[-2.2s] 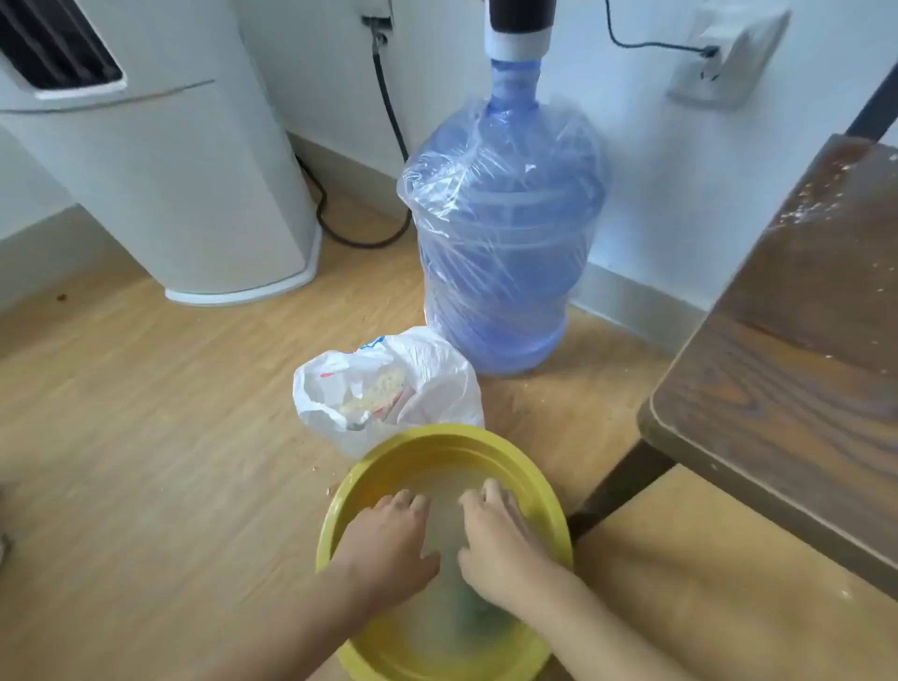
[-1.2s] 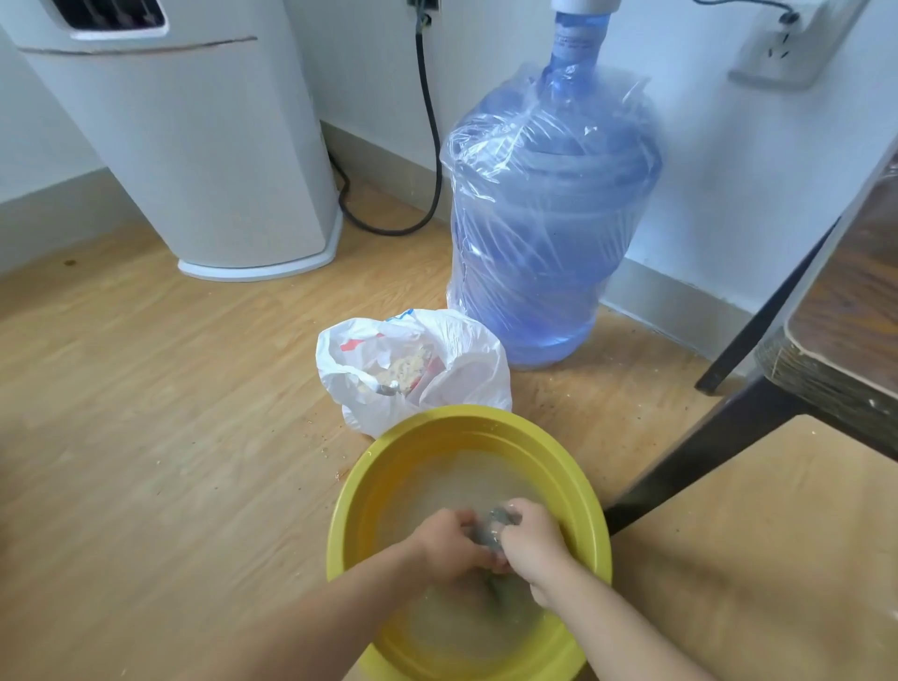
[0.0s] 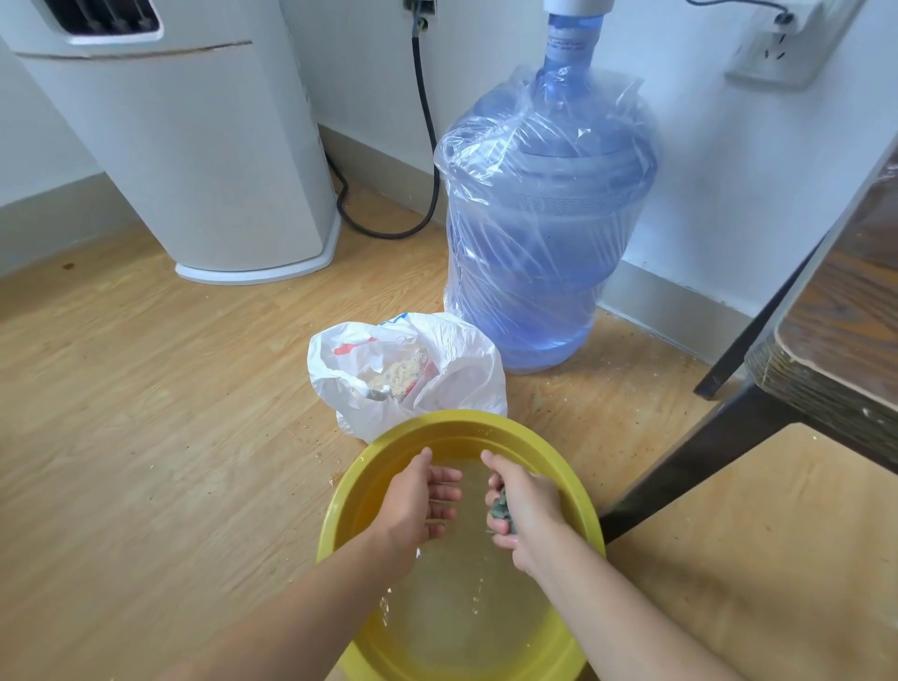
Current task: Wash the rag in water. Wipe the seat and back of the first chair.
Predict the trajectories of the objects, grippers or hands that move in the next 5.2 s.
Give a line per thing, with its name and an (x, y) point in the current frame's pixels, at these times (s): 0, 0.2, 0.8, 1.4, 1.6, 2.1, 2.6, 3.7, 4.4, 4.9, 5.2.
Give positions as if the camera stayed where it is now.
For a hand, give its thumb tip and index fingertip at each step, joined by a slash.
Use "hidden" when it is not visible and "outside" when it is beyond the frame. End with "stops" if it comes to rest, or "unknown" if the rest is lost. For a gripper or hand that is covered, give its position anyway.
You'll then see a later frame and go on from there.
small green rag: (502, 508) (499, 515) (484, 511) outside outside outside outside outside outside outside outside
left hand: (430, 453)/(462, 483) (440, 462)/(466, 484) (451, 471)/(454, 493) (887, 167)/(836, 218) outside (829, 200)/(852, 213) (846, 202)/(870, 221) (798, 249)/(794, 271) (888, 219)/(840, 271) (880, 221)/(879, 205) outside
right hand: (481, 458)/(492, 486) (487, 465)/(489, 484) (483, 442)/(471, 449) outside outside (882, 161)/(820, 151) outside outside/(857, 315) outside outside outside

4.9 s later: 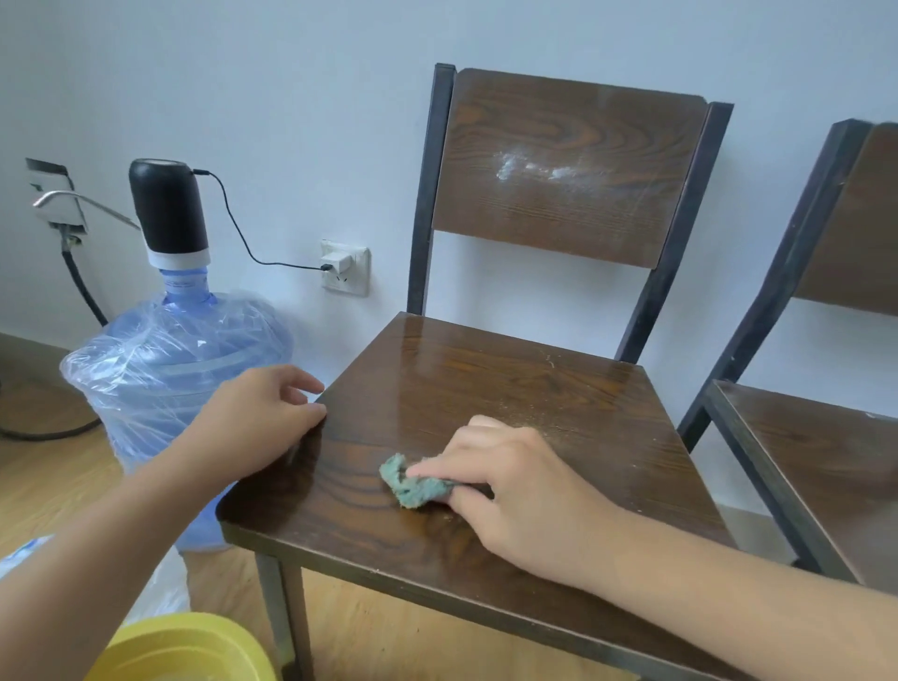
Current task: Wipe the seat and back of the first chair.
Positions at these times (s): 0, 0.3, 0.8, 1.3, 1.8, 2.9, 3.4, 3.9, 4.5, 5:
small green rag: (414, 484) (586, 381) (528, 443) (408, 420) (322, 464) (655, 580) (694, 595) (736, 628) (627, 550) (529, 526)
left hand: (324, 403)/(328, 392) (359, 401)/(389, 389) (417, 422)/(429, 406) (307, 405)/(322, 386) (305, 406)/(324, 402) (532, 502)/(531, 466) (528, 528)/(532, 482) (545, 546)/(551, 498) (449, 511)/(471, 465) (414, 486)/(450, 439)
right hand: (451, 483)/(411, 467) (592, 387)/(578, 375) (536, 452)/(512, 429) (413, 426)/(397, 413) (356, 467)/(320, 454) (695, 590)/(643, 566) (728, 610)/(678, 580) (776, 644)/(716, 619) (653, 543)/(611, 535) (555, 524)/(517, 514)

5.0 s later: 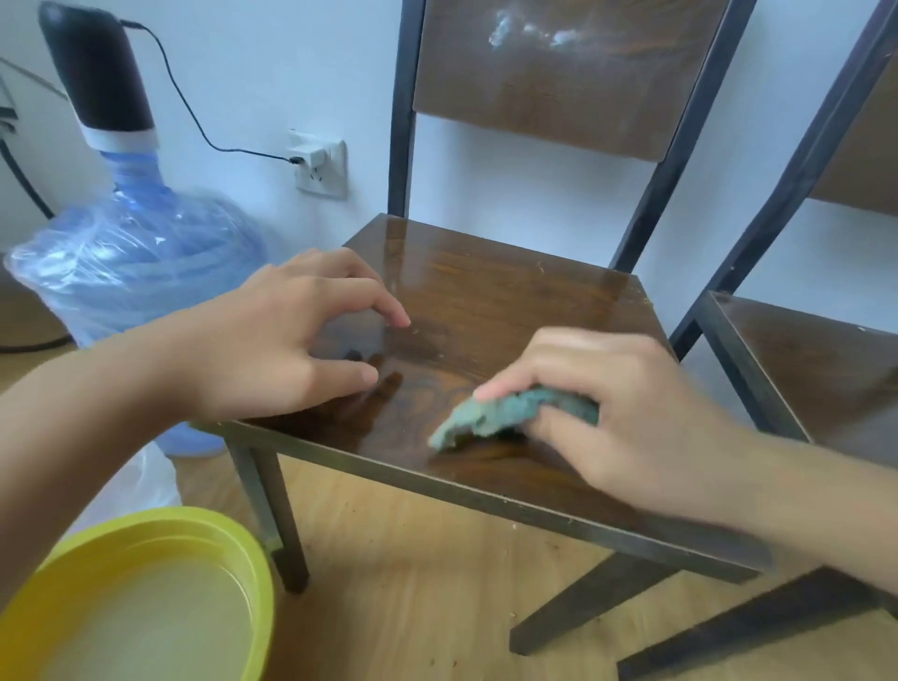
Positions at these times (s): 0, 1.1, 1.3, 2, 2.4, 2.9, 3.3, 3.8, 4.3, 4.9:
small green rag: (498, 414) (495, 459) (480, 319) (521, 257) (659, 240) (691, 344) (626, 297) (634, 288) (653, 304) (743, 539)
left hand: (376, 372)/(418, 328) (391, 349)/(413, 315) (393, 304)/(390, 289) (427, 284)/(426, 269) (447, 282)/(446, 268) (466, 288)/(464, 272) (467, 296)/(465, 280) (465, 308)/(468, 290) (448, 313)/(451, 294) (420, 299)/(424, 283)
right hand: (526, 412)/(487, 401) (542, 447)/(488, 440) (506, 319)/(475, 310) (542, 254)/(518, 254) (678, 243)/(657, 244) (719, 333)/(678, 344) (648, 298)/(613, 296) (652, 291)/(623, 286) (679, 298)/(631, 297) (783, 514)/(732, 526)

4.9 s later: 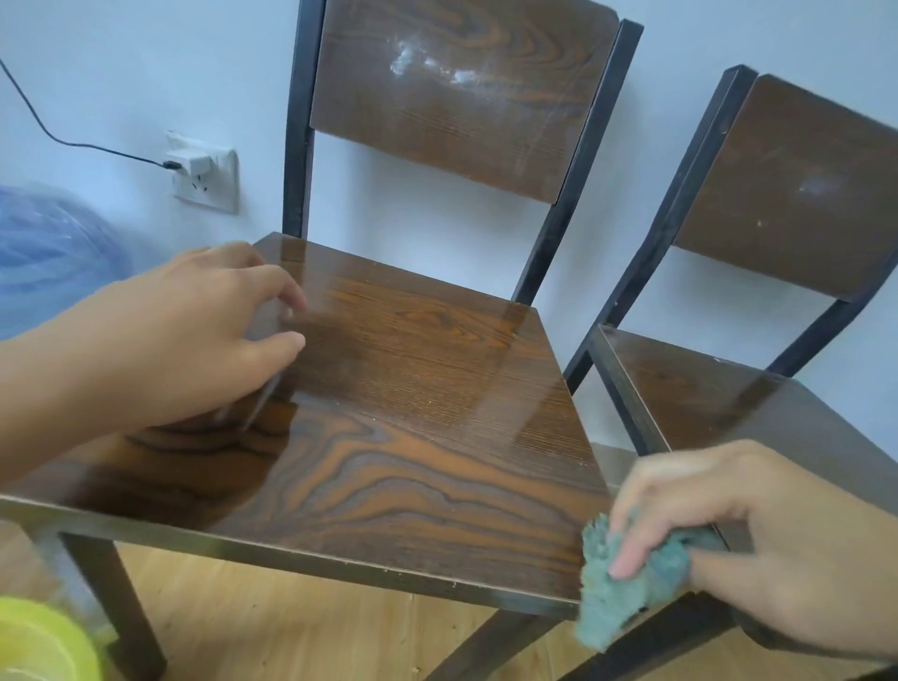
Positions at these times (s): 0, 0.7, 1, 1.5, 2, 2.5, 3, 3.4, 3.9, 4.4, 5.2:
small green rag: (627, 579) (657, 575) (490, 385) (513, 379) (344, 471) (264, 525) (329, 309) (371, 230) (337, 394) (445, 341) (589, 353)
left hand: (300, 330)/(311, 311) (400, 423)/(414, 389) (359, 405)/(377, 365) (323, 358)/(338, 326) (221, 319)/(238, 292) (237, 339)/(255, 316) (239, 294)/(246, 268) (260, 264)/(265, 242) (251, 275)/(261, 255) (338, 260)/(348, 254) (359, 206)/(375, 198)
right hand: (662, 546)/(616, 569) (662, 560)/(632, 575) (524, 387)/(479, 389) (529, 376)/(493, 379) (374, 453)/(318, 485) (311, 520)/(248, 547) (370, 305)/(320, 300) (404, 234)/(374, 228) (383, 390)/(329, 398) (475, 326)/(438, 335) (616, 321)/(576, 352)

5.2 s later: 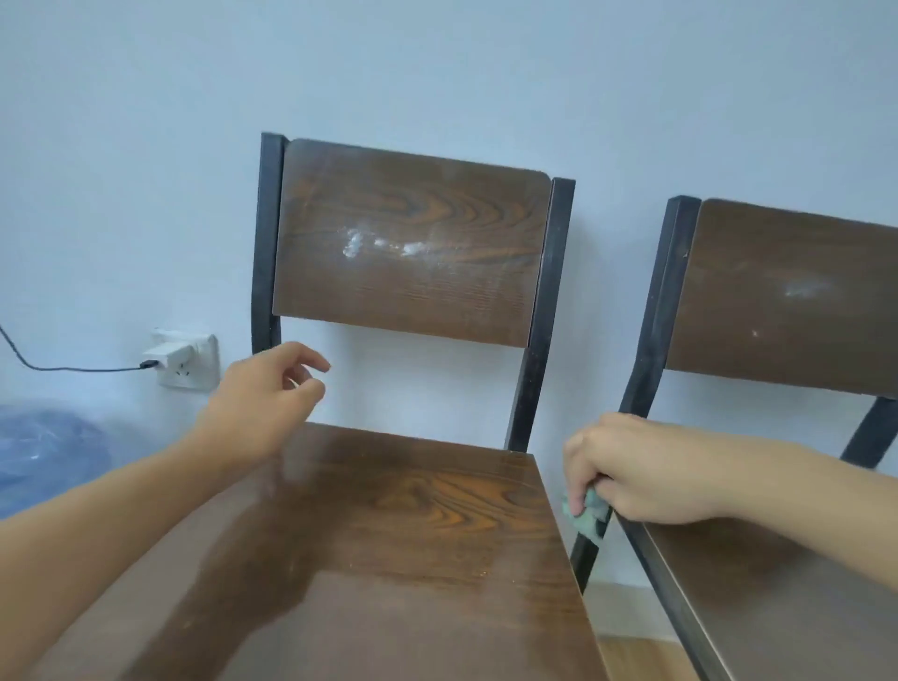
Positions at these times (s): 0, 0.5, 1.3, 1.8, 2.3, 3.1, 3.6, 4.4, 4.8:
small green rag: (586, 514) (405, 270) (374, 191) (297, 302) (327, 304) (271, 271) (459, 307) (471, 259) (496, 209)
left hand: (312, 381)/(329, 369) (248, 255)/(287, 293) (256, 253)/(292, 282) (257, 256)/(291, 286) (262, 253)/(295, 282) (256, 259)/(291, 285) (259, 258)/(289, 284) (258, 258)/(291, 280) (252, 255)/(285, 280)
right hand: (610, 471)/(572, 513) (431, 280)/(423, 283) (394, 193)/(379, 198) (310, 287)/(308, 306) (340, 297)/(343, 304) (299, 265)/(295, 278) (478, 305)/(470, 306) (488, 268)/(475, 265) (513, 215)/(501, 215)

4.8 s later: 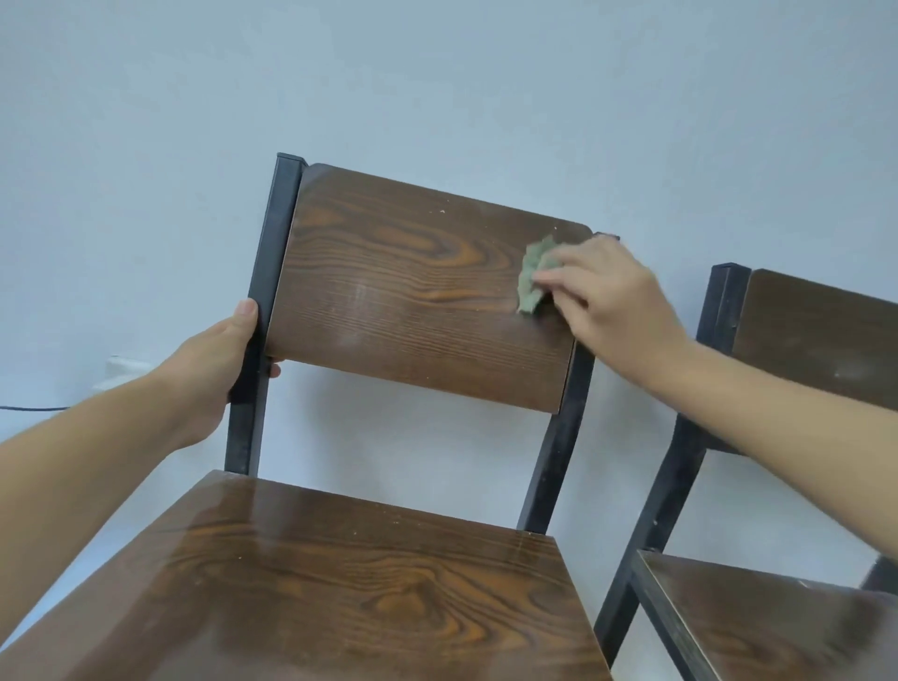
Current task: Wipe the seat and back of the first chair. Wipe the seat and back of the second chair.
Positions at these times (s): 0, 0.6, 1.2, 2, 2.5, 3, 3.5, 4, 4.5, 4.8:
small green rag: (536, 272) (542, 368) (718, 599) outside (709, 575) (692, 570) outside (781, 614) outside hidden
left hand: (248, 300)/(282, 329) (255, 304)/(283, 338) (517, 543)/(552, 556) (685, 629)/(699, 619) (644, 600)/(634, 576) (678, 621)/(675, 597) (677, 623)/(680, 601) (702, 626)/(730, 624) outside outside
right hand: (555, 280)/(541, 278) (562, 381)/(551, 377) (725, 585)/(703, 573) outside (730, 572)/(710, 565) (719, 565)/(694, 560) outside (795, 604)/(779, 601) outside unknown

